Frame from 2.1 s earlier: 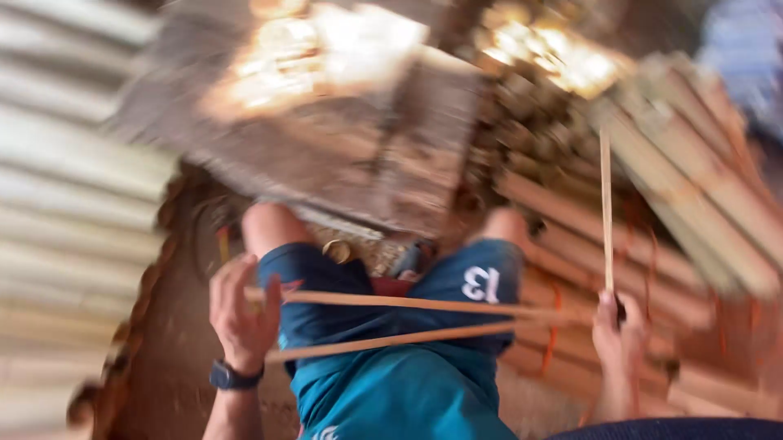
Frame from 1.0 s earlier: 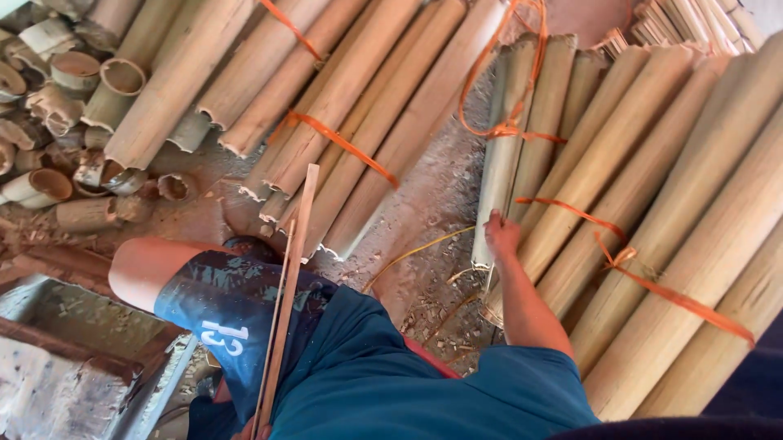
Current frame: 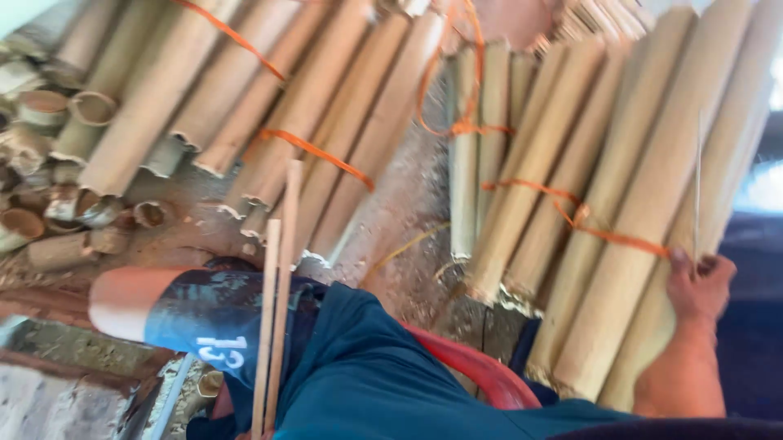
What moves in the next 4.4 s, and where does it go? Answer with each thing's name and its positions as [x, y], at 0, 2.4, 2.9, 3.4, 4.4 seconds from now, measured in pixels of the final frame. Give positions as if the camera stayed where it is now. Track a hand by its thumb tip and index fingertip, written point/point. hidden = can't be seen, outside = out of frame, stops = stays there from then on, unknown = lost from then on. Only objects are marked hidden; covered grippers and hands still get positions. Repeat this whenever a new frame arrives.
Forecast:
thin bamboo strip (medium): [699, 202] outside [161, 134] [269, 219] [219, 52]
thin bamboo strip (short): [266, 328] hidden hidden [296, 356] [267, 362]
thin bamboo strip (long): [283, 293] hidden hidden [339, 327] [311, 338]
bamboo tube with pierced pale end: hidden hidden [29, 16] [96, 101] [133, 91]
tan bamboo tube: hidden hidden outside [102, 44] [119, 94]
orange plastic twine: hidden outside [30, 11] [74, 101] [164, 72]
right hand: [674, 250]/[707, 257] outside [179, 137]/[135, 104] [296, 205]/[267, 196] [201, 49]/[232, 60]

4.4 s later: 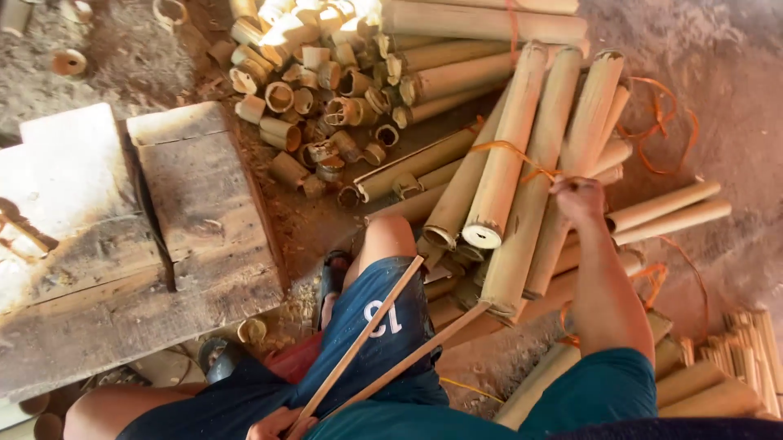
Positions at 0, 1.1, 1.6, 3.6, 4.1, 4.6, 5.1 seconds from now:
thin bamboo strip (medium): [563, 183] [517, 126] [609, 87] hidden hidden [486, 160] [473, 204]
thin bamboo strip (short): [357, 345] [354, 343] [352, 339] [326, 346] [395, 363] outside outside
thin bamboo strip (long): [404, 364] [393, 360] [398, 360] [355, 333] [424, 340] [337, 435] [337, 435]
bamboo tube with pierced pale end: [505, 147] [505, 147] [505, 147] [505, 147] [505, 147] [523, 138] [495, 182]
orange plastic twine: [529, 161] [509, 161] [528, 175] hidden [666, 395] outside outside
left hand: [309, 419]/[309, 407] [318, 414]/[312, 401] [313, 422]/[309, 412] outside/[290, 420] outside [330, 417]/[319, 368] [438, 259]/[422, 240]
right hand: [559, 174]/[560, 190] [544, 166]/[542, 166] [600, 150]/[605, 143] unknown

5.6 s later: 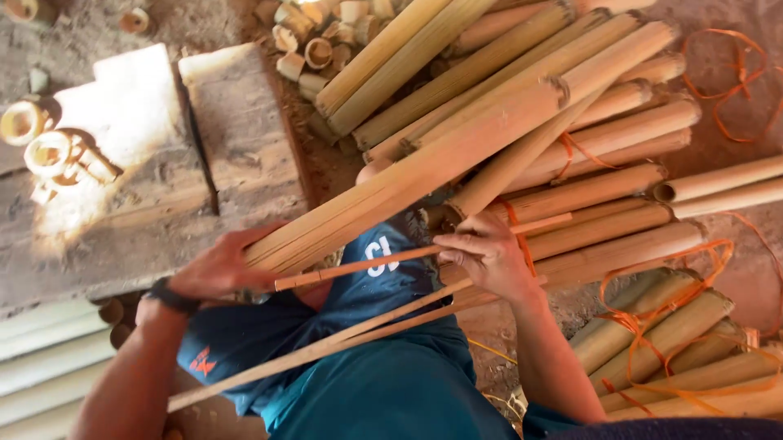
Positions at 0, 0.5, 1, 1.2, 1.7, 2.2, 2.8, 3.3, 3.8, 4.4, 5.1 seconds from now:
thin bamboo strip (medium): [422, 252] [338, 291] [343, 303] [349, 258] [331, 212] [300, 258] [355, 322] [350, 345] stops
thin bamboo strip (short): [349, 332] [349, 332] [349, 332] [349, 332] [349, 332] [349, 332] [322, 316] [296, 257] [302, 248] hidden hidden
bamboo tube with pierced pale end: [410, 177] [341, 220] [311, 222] [309, 236] [312, 223] [310, 244] [313, 245] [305, 242] [316, 228] [339, 177] [332, 170]
left hand: [286, 285]/[293, 227] [191, 307]/[182, 276] [169, 303]/[158, 273] [167, 319]/[156, 293] [161, 311]/[161, 301] [158, 320]/[178, 297] [181, 327]/[170, 291] [185, 317]/[174, 300] [207, 301]/[173, 305] [309, 220]/[280, 187] [295, 199]/[269, 154]
right hand: [439, 259]/[436, 239] [327, 316]/[316, 304] [340, 309]/[341, 305] [391, 248]/[379, 235] [349, 206]/[343, 197] [344, 229]/[334, 221] [339, 311]/[330, 295] [347, 235]/[325, 236] [341, 251]/[330, 203] [377, 189]/[362, 142] [369, 191]/[369, 134]

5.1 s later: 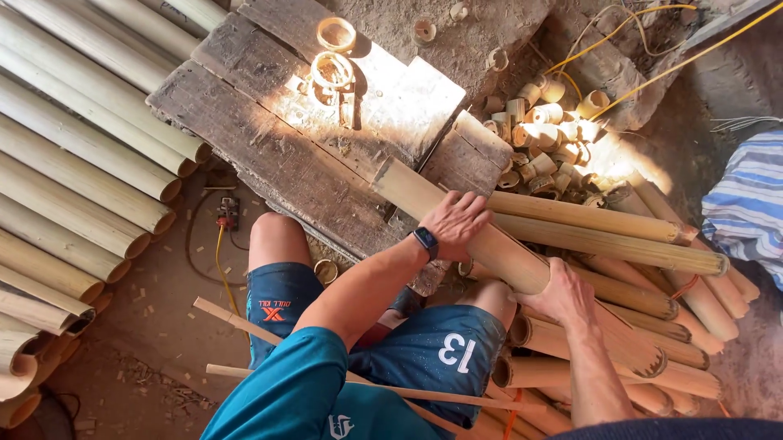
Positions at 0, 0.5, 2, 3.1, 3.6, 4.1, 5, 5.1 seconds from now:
thin bamboo strip (short): hidden hidden [499, 312] [492, 303] [482, 308] hidden hidden hidden
bamboo tube with pierced pale end: [520, 266] [525, 269] [488, 308] [506, 310] [504, 314] [778, 320] [495, 240] [494, 236]
left hand: [465, 249]/[487, 211] [466, 248]/[486, 211] [355, 192]/[354, 189] [392, 242]/[382, 228] [395, 263]/[383, 254] [497, 271]/[487, 220] [406, 213]/[420, 162] [401, 198]/[411, 153]
right hand: [514, 295]/[547, 260] [518, 296]/[550, 262] [478, 335]/[515, 297] [501, 310]/[504, 290] [519, 328]/[489, 302] [661, 304]/[697, 291] [497, 273]/[521, 233] [495, 270]/[520, 232]

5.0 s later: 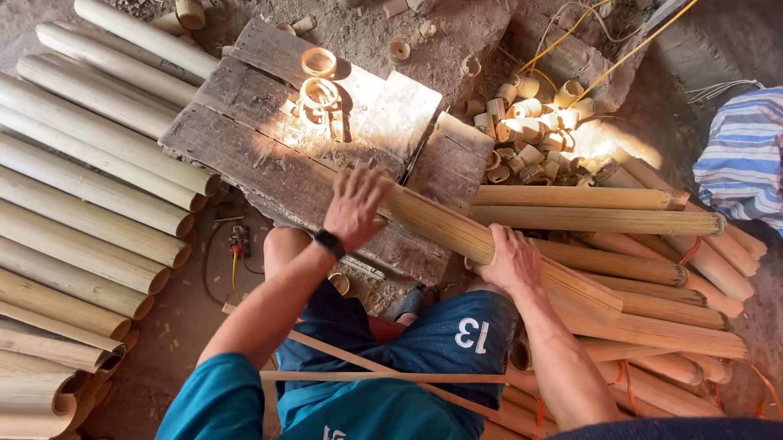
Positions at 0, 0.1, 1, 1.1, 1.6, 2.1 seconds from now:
left hand: [386, 224]/[391, 175] [379, 211]/[382, 168] [397, 157]/[381, 164] [394, 159]/[379, 164] [397, 168]/[382, 169] [399, 178]/[385, 172]
right hand: [478, 270]/[494, 229] [476, 267]/[493, 227] [479, 255]/[509, 224] [481, 261]/[511, 227] [484, 262]/[516, 231] [481, 265]/[512, 236]

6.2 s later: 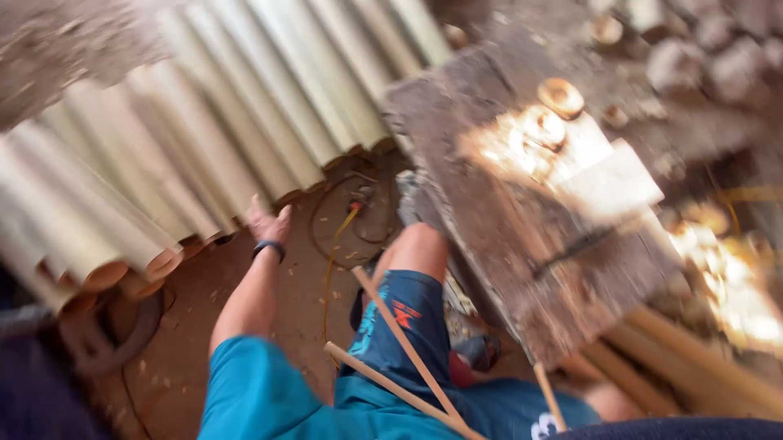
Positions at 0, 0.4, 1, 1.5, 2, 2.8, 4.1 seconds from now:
thin bamboo strip (short): hidden outside outside outside outside outside [571, 376]
tan bamboo tube with ragged end: hidden outside outside outside outside [546, 369] [564, 358]
left hand: [288, 207]/[256, 194] [355, 237]/[347, 222] [398, 376]/[398, 380] outside/[658, 421] outside/[612, 413] [471, 310]/[479, 282] [438, 262]/[449, 246]
right hand: [595, 417]/[598, 414] outside outside outside outside outside [604, 424]/[617, 411]

